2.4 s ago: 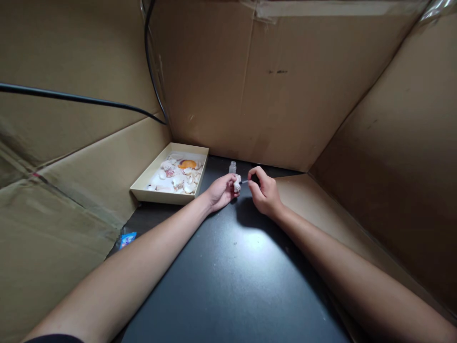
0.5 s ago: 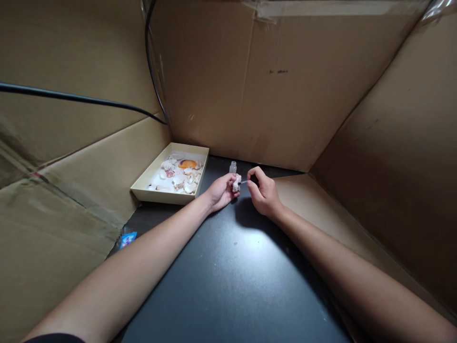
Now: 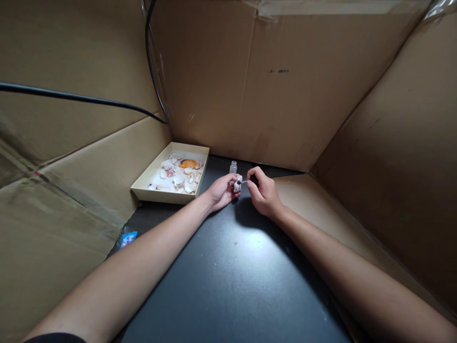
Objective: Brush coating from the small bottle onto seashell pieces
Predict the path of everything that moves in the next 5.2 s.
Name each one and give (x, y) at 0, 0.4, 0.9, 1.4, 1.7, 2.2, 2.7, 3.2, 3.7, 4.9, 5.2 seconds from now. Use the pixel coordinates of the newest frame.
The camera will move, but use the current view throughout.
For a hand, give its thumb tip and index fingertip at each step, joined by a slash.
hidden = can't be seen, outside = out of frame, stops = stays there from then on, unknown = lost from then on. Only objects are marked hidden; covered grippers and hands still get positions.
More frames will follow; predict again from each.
black bottle cap with brush: (253, 178) (253, 178) (251, 179) (253, 178) (256, 177) (256, 177) (254, 163) (239, 147) (235, 154) stops
left hand: (240, 179)/(239, 179) (239, 179)/(240, 178) (239, 179)/(240, 178) (239, 179)/(240, 178) (239, 179)/(240, 179) (239, 179)/(239, 179) (239, 178)/(239, 179) (239, 181)/(240, 179) (239, 182)/(239, 180) (228, 167)/(234, 177) (228, 168)/(234, 176)
right hand: (249, 181)/(248, 182) (249, 181)/(248, 182) (249, 181)/(248, 182) (248, 181)/(249, 182) (250, 181)/(249, 181) (251, 181)/(249, 181) (247, 163)/(247, 165) (237, 146)/(232, 150) (233, 154)/(228, 157) (237, 153)/(234, 159) (234, 153)/(234, 160)

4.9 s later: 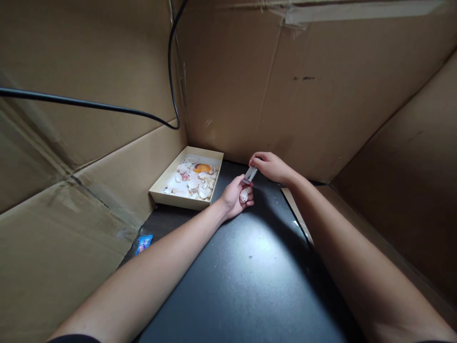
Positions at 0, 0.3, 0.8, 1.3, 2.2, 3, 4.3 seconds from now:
black bottle cap with brush: (255, 162) (254, 162) (255, 159) (255, 160) (258, 159) (262, 165) (266, 167)
small clear bottle: (250, 174) (249, 175) (248, 173) (248, 173) (250, 174) (259, 178) (260, 179)
left hand: (244, 175)/(250, 185) (244, 176)/(250, 185) (243, 174)/(248, 183) (244, 174)/(247, 182) (249, 174)/(248, 180) (248, 190)/(250, 185) unknown
right hand: (254, 161)/(250, 167) (251, 160)/(250, 168) (252, 160)/(252, 159) (254, 164)/(252, 158) (255, 164)/(252, 160) (259, 168)/(255, 164) (265, 173)/(261, 167)

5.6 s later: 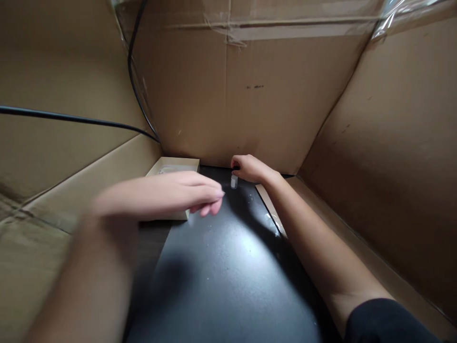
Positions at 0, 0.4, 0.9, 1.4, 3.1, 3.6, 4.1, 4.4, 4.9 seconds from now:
left hand: (213, 193)/(205, 206) (224, 193)/(222, 189) (227, 194)/(224, 190) (235, 188)/(231, 184) unknown

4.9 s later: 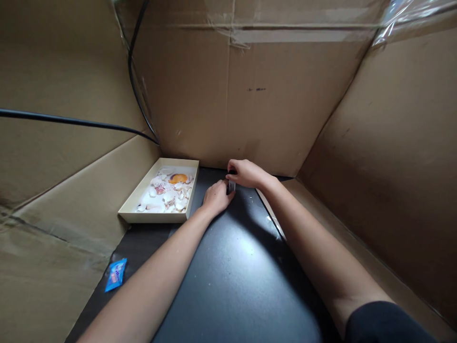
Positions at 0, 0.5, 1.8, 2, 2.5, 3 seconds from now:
right hand: (229, 177)/(229, 174) (230, 179)/(230, 175) (228, 176)/(234, 177) (227, 175)/(236, 181) stops

